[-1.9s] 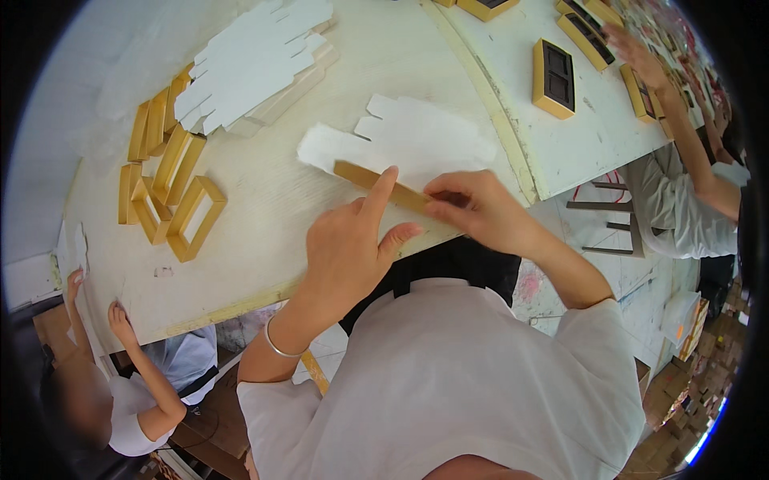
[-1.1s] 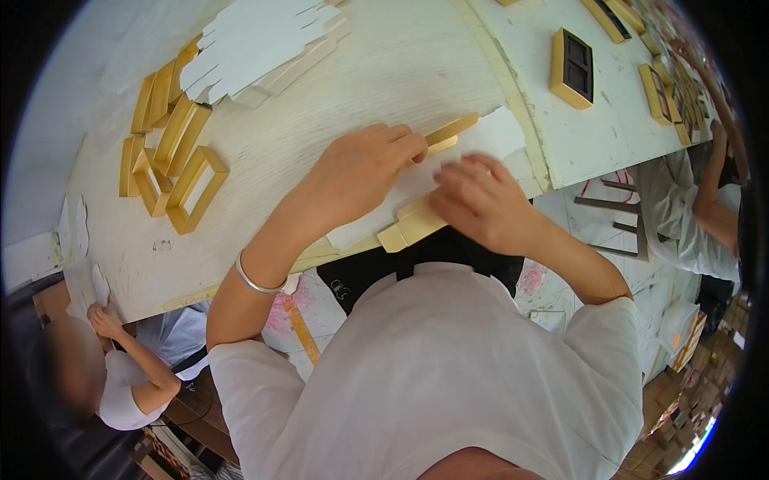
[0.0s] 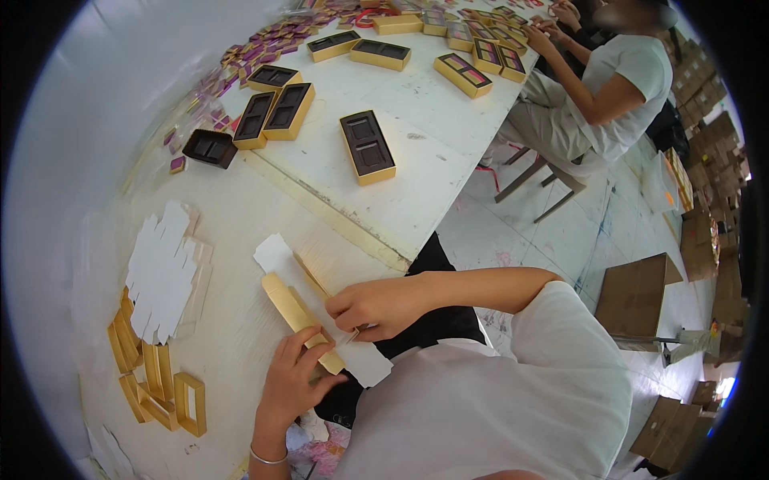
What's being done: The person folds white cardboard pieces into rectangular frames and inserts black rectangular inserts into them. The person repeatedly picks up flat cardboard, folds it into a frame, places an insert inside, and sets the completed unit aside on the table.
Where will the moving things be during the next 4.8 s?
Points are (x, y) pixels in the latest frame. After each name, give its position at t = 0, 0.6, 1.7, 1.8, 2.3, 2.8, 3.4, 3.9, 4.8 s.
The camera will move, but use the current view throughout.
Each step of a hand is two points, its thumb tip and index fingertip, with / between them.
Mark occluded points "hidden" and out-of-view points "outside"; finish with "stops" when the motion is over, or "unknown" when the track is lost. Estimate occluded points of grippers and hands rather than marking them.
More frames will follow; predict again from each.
white and gold cardboard box: (315, 307) (300, 315) (298, 315) (300, 314) (289, 326) (278, 323) (268, 327) (261, 337) (270, 347)
left hand: (339, 371)/(329, 350) (344, 343)/(335, 346) (340, 355)/(329, 349) (331, 353)/(317, 343) (324, 354)/(318, 339) (340, 341)/(335, 338) (320, 335)/(307, 323) (329, 364)/(303, 359) (303, 360)/(271, 320)
right hand: (359, 339)/(358, 330) (381, 339)/(344, 335) (367, 326)/(347, 318) (354, 280)/(341, 274) (365, 308)/(338, 313) (365, 328)/(339, 325) (341, 334)/(330, 325) (325, 331)/(302, 323) (252, 191)/(264, 178)

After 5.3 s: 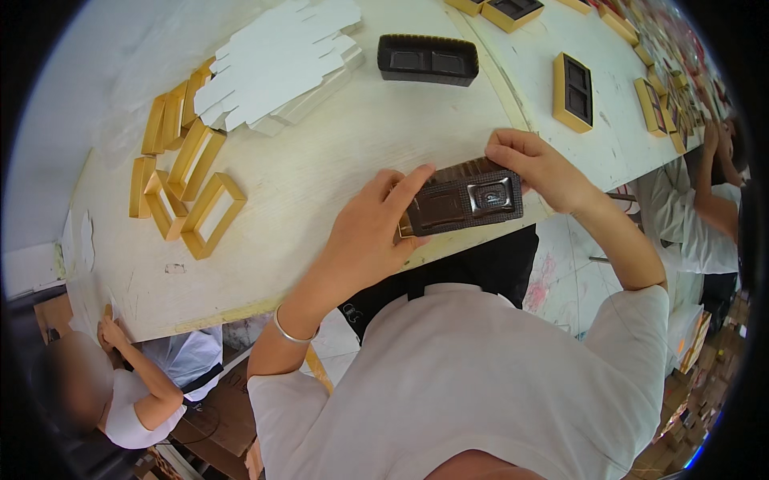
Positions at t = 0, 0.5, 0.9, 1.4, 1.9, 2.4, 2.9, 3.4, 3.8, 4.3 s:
white and gold cardboard box: (408, 223) (452, 210) (446, 206) (541, 118) (598, 39) (598, 39) hidden hidden hidden hidden
white and gold cardboard box: hidden hidden hidden (275, 55) (270, 56) (420, 203) (441, 182) (450, 190) (457, 189) (472, 200)
black plastic insert: (464, 199) (452, 206) (447, 202) (545, 108) (601, 35) (601, 35) hidden hidden hidden hidden
left hand: (421, 240)/(421, 165) (417, 240)/(424, 176) (404, 238)/(415, 175) (386, 169)/(360, 93) (274, 108)/(271, 100) (439, 285)/(434, 280) (431, 255)/(439, 233) (407, 204)/(400, 174) (449, 253)/(436, 199) (433, 204)/(455, 204)
right hand: (488, 155)/(483, 157) (495, 242)/(473, 202) (495, 218)/(473, 189) (569, 149)/(564, 122) (546, 107)/(541, 74) (472, 280)/(469, 271) (477, 234)/(471, 215) (483, 231)/(482, 225) (459, 236)/(444, 191) (480, 243)/(483, 227)

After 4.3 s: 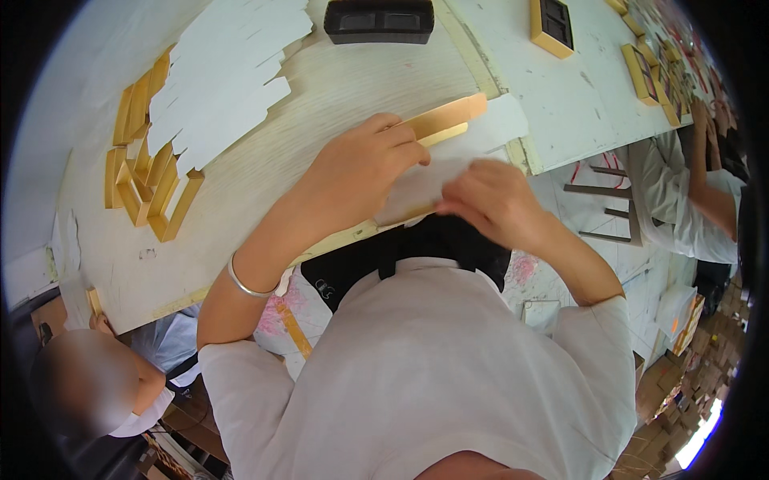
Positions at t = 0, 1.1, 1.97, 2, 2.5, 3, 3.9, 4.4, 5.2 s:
white and gold cardboard box: (427, 162) (423, 159) (417, 132) (419, 130) (422, 121) (418, 148) (380, 157) (359, 155) (359, 150)
left hand: (388, 169)/(412, 168) (392, 229)/(408, 197) (425, 201)/(421, 172) (425, 200)/(419, 171) (427, 189)/(420, 174) (392, 205)/(380, 193) (415, 232)/(397, 213) (384, 208)/(377, 209) (381, 216)/(373, 207)
right hand: (444, 210)/(445, 193) (453, 216)/(450, 192) (445, 197)/(443, 173) (446, 196)/(444, 171) (456, 193)/(446, 178) (461, 191)/(452, 163) (418, 207)/(423, 193) (430, 224)/(395, 194) (408, 216)/(400, 199)

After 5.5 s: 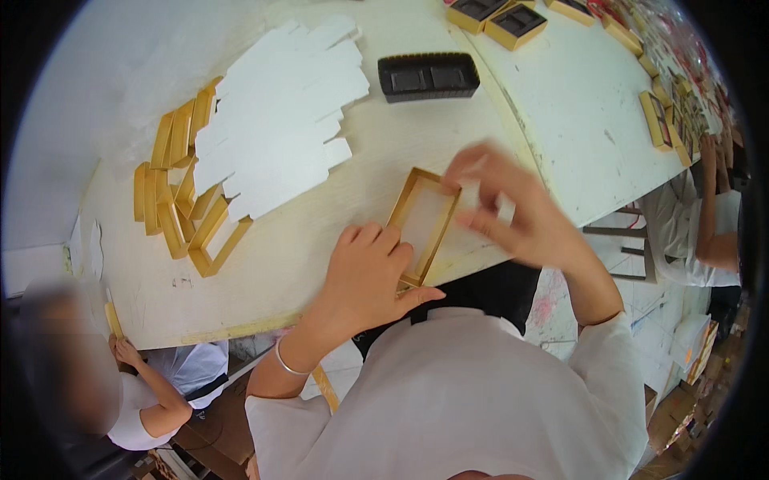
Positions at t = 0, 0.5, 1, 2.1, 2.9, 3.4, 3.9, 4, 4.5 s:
white and gold cardboard box: (421, 226) (420, 224) (426, 218) (433, 236) (432, 242) (590, 79) stops
white and gold cardboard box: (279, 122) (279, 122) (279, 122) (279, 122) (279, 122) (248, 123) (437, 197) (438, 193) (438, 212)
black plastic insert: (428, 76) (428, 76) (464, 102) (428, 233) (431, 238) (597, 73) stops
left hand: (434, 292)/(400, 264) (396, 267)/(380, 222) (396, 262)/(379, 199) (390, 261)/(414, 197) (404, 273)/(419, 201) (235, 184)/(241, 153) (454, 263)/(451, 243) (449, 247)/(447, 224) (445, 261)/(438, 244)
right hand: (450, 225)/(448, 198) (472, 103)/(459, 62) (507, 98)/(502, 76) (488, 237)/(470, 224) (477, 270)/(472, 235) (568, 125)/(568, 87) (479, 251)/(482, 228) (473, 237)/(474, 210) (469, 260)/(480, 252)

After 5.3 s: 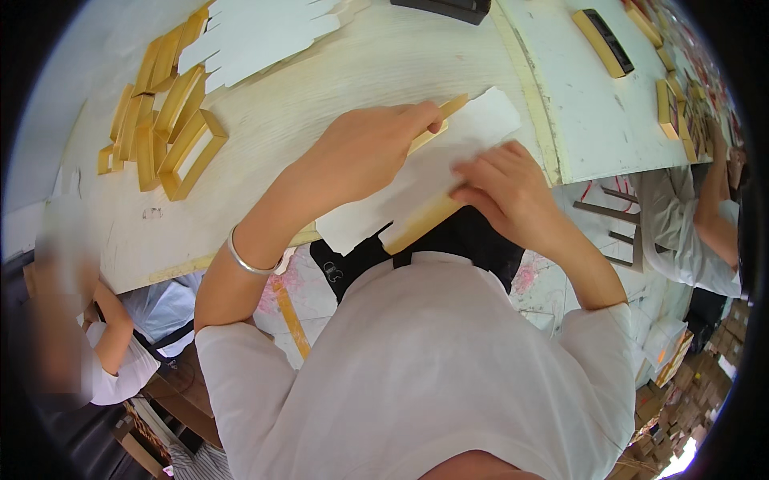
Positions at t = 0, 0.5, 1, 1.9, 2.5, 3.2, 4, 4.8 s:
white and gold cardboard box: (421, 180) (416, 170) (401, 171) (403, 135) (385, 131) (383, 124) (374, 155) (396, 126)
left hand: (407, 142)/(422, 127) (401, 155)/(411, 152) (395, 189)/(407, 173) (439, 197)/(432, 189) (413, 205)/(406, 166) (399, 205)/(396, 194) (396, 208)/(386, 170) (408, 190)/(410, 173)
right hand: (466, 204)/(466, 188) (441, 193)/(423, 190) (433, 233)/(438, 219) (476, 206)/(448, 183) (435, 192)/(423, 165) (429, 209)/(419, 192) (478, 164)/(410, 152) (427, 186)/(430, 170)

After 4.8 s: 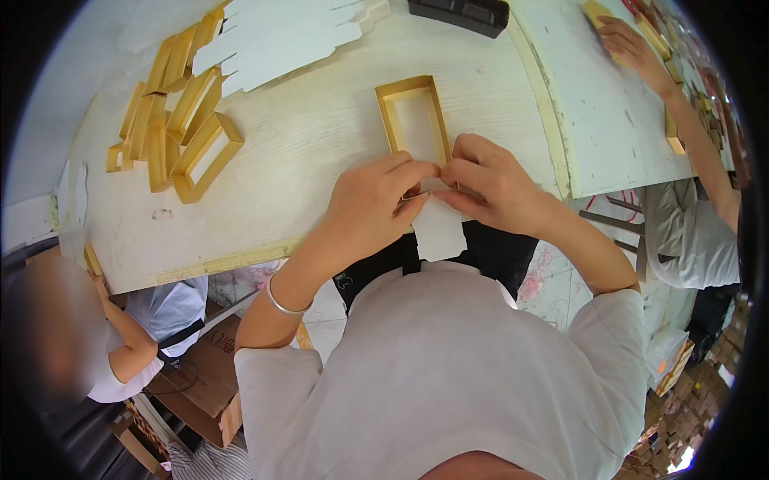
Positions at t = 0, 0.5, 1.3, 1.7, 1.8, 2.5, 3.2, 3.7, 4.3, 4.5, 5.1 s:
white and gold cardboard box: (417, 138) (414, 143) (411, 124) (423, 131) (417, 148) (425, 149) (438, 164) (439, 161) (644, 55) stops
white and gold cardboard box: (279, 38) (279, 38) (279, 38) (279, 38) (279, 38) (279, 38) (279, 38) (279, 38) (357, 47) (428, 147) (420, 119)
black plastic insert: hidden (442, 10) (442, 10) (442, 10) (442, 10) (479, 12) (436, 157) (439, 154) (648, 52) stops
left hand: (424, 201)/(427, 184) (428, 191)/(423, 188) (421, 172)/(414, 151) (404, 208)/(390, 187) (396, 211)/(380, 190) (388, 188)/(384, 110) (394, 184)/(415, 115) (408, 186)/(428, 111) (308, 125)/(315, 100) (420, 231)/(420, 219) (415, 208)/(412, 170)
right hand: (443, 197)/(447, 182) (495, 48)/(490, 15) (434, 186)/(432, 155) (448, 197)/(433, 176) (466, 159)/(453, 133) (517, 39)/(512, 25) (505, 169)/(477, 146) (472, 200)/(463, 147) (493, 165)/(491, 129) (460, 232)/(459, 221) (472, 186)/(464, 176)

